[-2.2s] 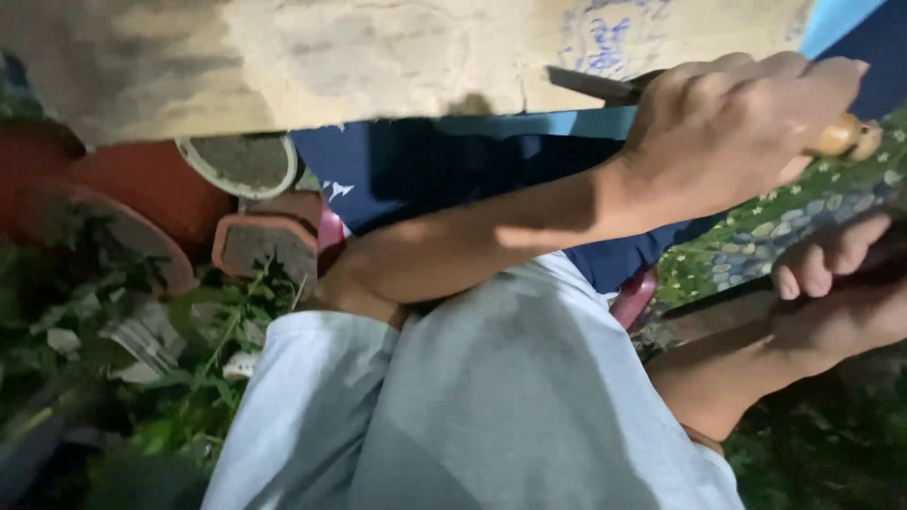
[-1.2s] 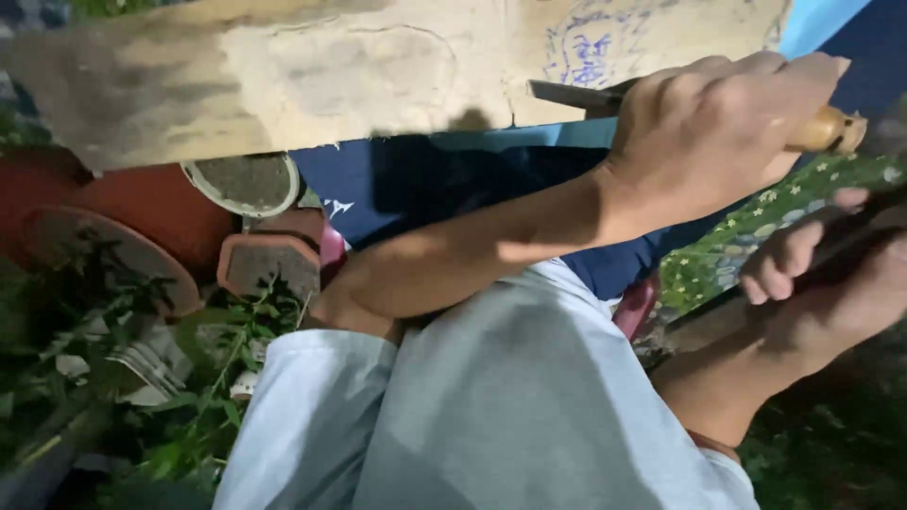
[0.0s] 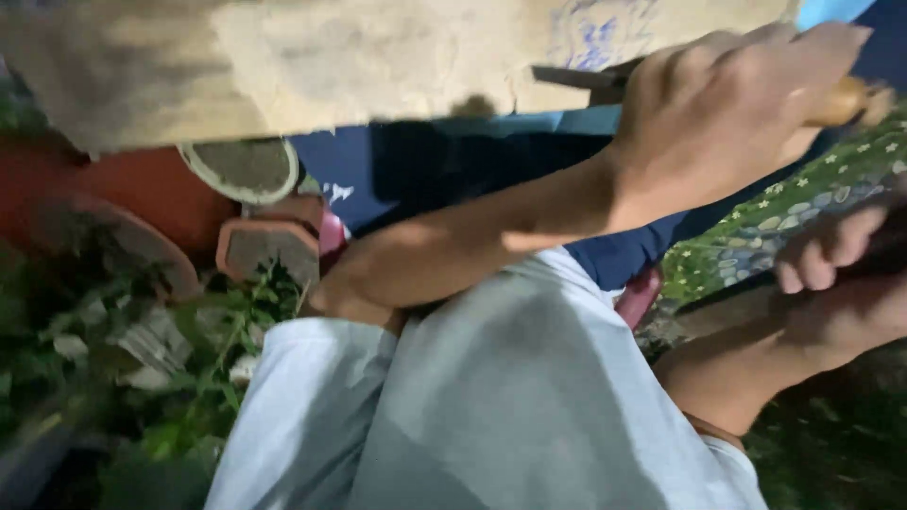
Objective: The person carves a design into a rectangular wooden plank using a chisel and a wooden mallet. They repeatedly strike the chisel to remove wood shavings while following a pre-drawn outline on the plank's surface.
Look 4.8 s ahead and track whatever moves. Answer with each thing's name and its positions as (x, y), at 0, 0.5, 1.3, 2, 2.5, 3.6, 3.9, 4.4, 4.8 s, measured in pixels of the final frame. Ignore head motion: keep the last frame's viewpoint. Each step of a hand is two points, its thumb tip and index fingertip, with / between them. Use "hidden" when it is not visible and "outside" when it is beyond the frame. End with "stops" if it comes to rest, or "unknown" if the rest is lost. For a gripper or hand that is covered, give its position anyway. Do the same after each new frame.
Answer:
wooden-handled chisel: (709, 89) (699, 94) (695, 89) (693, 84) (679, 117) (708, 132) (711, 130) (705, 127) (709, 121)
dark-handled claw hammer: (862, 272) (860, 250) (854, 243) (841, 233) (845, 248) (851, 286) (859, 305) (859, 300) (851, 291)
left hand: (845, 74)/(844, 39) (833, 78)/(836, 35) (841, 65)/(833, 37) (824, 54)/(797, 61) (787, 90)/(790, 97) (816, 120)/(856, 94) (818, 116)/(859, 93) (818, 106)/(854, 94) (827, 100)/(841, 101)
right hand: (906, 235)/(868, 204) (906, 231)/(864, 199) (904, 228)/(855, 195) (895, 208)/(824, 209) (901, 243)/(847, 185) (902, 292)/(854, 232) (892, 309)/(833, 292) (897, 298)/(852, 264) (885, 306)/(838, 260)

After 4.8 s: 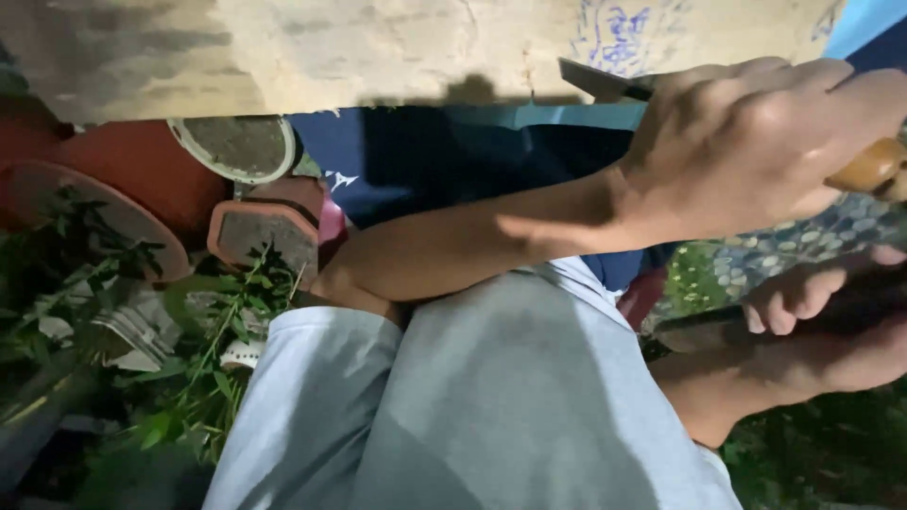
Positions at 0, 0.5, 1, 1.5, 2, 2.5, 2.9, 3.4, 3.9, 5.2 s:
wooden-handled chisel: (737, 123) (755, 114) (746, 108) (744, 100) (743, 106) (743, 97) (740, 95) (724, 99) (737, 95) (713, 92)
dark-handled claw hammer: (862, 303) (865, 295) (891, 310) (905, 303) (895, 301) (875, 274) (903, 288) (861, 272) (891, 276) (858, 249)
left hand: (864, 107)/(882, 110) (879, 100)/(895, 105) (871, 92)/outside (870, 91)/(903, 64) (868, 97)/(898, 66) (873, 85)/outside (868, 94)/(899, 52) (862, 98)/(878, 57) (857, 91)/(889, 50) (854, 89)/(870, 41)
right hand: (896, 321)/(850, 271) outside/(870, 243) outside/(864, 283) outside/(890, 250) outside/(877, 252) outside/(891, 211) outside/(882, 242) outside/(873, 208) outside/(857, 258) outside/(865, 191)

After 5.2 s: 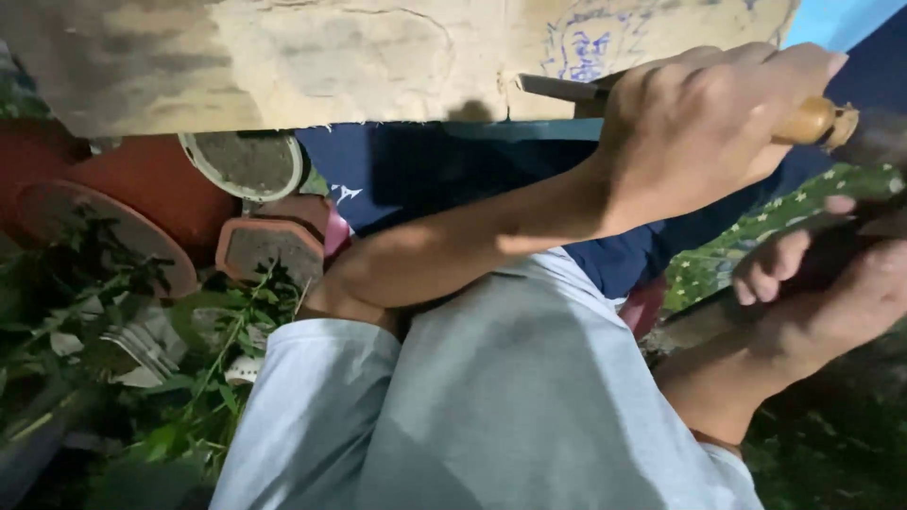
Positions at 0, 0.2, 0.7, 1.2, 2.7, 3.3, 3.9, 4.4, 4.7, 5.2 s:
wooden-handled chisel: (686, 106) (704, 102) (690, 101) (681, 106) (682, 97) (681, 100) (674, 103) (673, 139) (663, 133) (659, 125)
dark-handled claw hammer: (832, 255) (865, 267) (852, 271) (839, 249) (849, 246) (845, 241) (843, 250) (836, 259) (840, 273) (808, 261)
left hand: (817, 102)/(825, 57) (823, 92)/(830, 58) (801, 100)/(816, 58) (801, 105)/(812, 64) (796, 111)/(802, 60) (784, 99)/(793, 66) (777, 122)/(805, 58) (767, 131)/(809, 107) (772, 134)/(792, 96) (758, 122)/(785, 92)
right hand: (885, 252)/(837, 200) (897, 249)/(831, 244) (893, 240)/(860, 199) (879, 243)/(827, 215) (888, 220)/(838, 211) (876, 221)/(828, 211) (884, 231)/(848, 197) (886, 244)/(856, 200) (890, 268)/(861, 220) (837, 269)/(807, 243)

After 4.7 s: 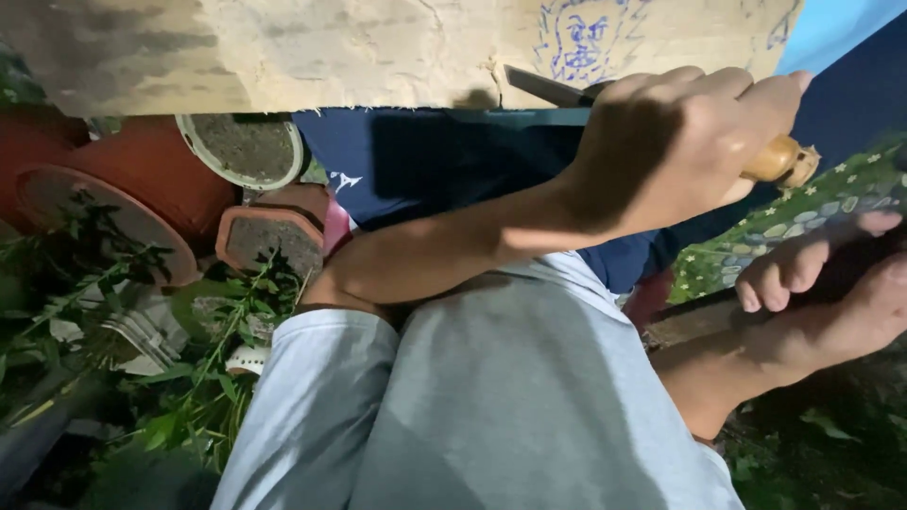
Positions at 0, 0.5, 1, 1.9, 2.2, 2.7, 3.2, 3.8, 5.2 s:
wooden-handled chisel: (660, 122) (655, 114) (661, 118) (668, 90) (642, 127) (675, 156) (687, 150) (686, 145) (696, 153)
dark-handled claw hammer: (843, 269) (810, 257) (831, 266) (791, 235) (810, 244) (819, 257) (817, 244) (831, 235) (848, 295)
left hand: (774, 123)/(795, 82) (759, 110)/(787, 78) (757, 96)/(805, 82) (792, 75)/(797, 41) (778, 115)/(762, 75) (817, 152)/(781, 167) (763, 130)/(786, 153) (785, 136)/(779, 160) (807, 147)/(845, 138)
right hand: (896, 264)/(867, 213) (839, 265)/(810, 237) (871, 273)/(836, 227) (811, 237)/(771, 213) (844, 249)/(806, 210) (870, 251)/(821, 219) (807, 255)/(805, 211) (793, 234)/(836, 171) (887, 326)/(845, 247)

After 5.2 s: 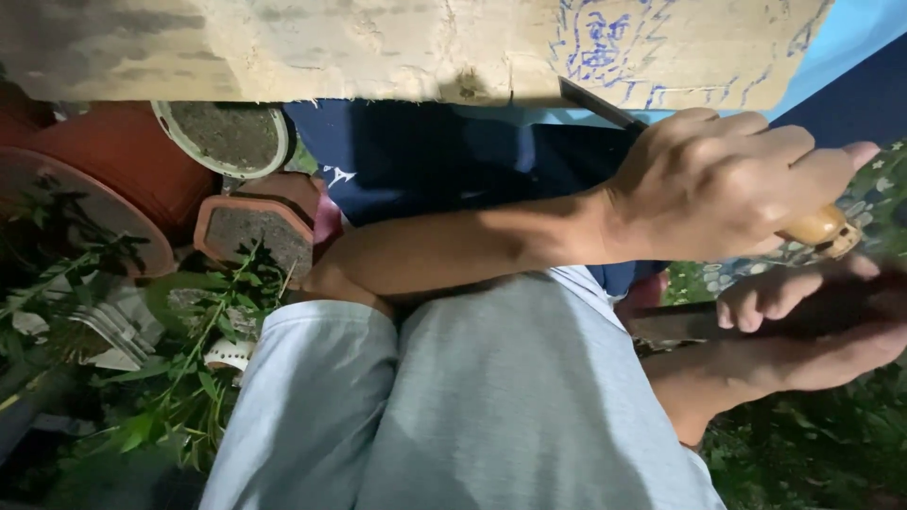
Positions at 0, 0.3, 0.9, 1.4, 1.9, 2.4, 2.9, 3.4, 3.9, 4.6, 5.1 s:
wooden-handled chisel: (709, 162) (712, 161) (716, 145) (732, 140) (724, 135) (723, 118) (747, 161) (792, 114) (737, 86) (786, 200) (652, 216)
dark-handled claw hammer: (848, 306) (847, 320) (820, 325) (838, 309) (844, 296) (854, 267) (859, 303) outside (902, 218) (860, 221) (650, 277)
left hand: (823, 160)/(860, 152) (793, 145)/(865, 148) (831, 131)/(879, 120) (821, 122)/(871, 121) (812, 112)/(872, 102) (839, 122)/(882, 82) outside/(847, 185) outside/(864, 146) outside/(825, 96) outside/(809, 219) (740, 240)/(698, 177)
right hand: (887, 337)/(845, 258) (887, 349)/(835, 282) (891, 354)/(844, 287) (888, 329)/(841, 267) (882, 289)/(850, 253) (903, 288)/(860, 214) outside/(873, 245) outside unknown

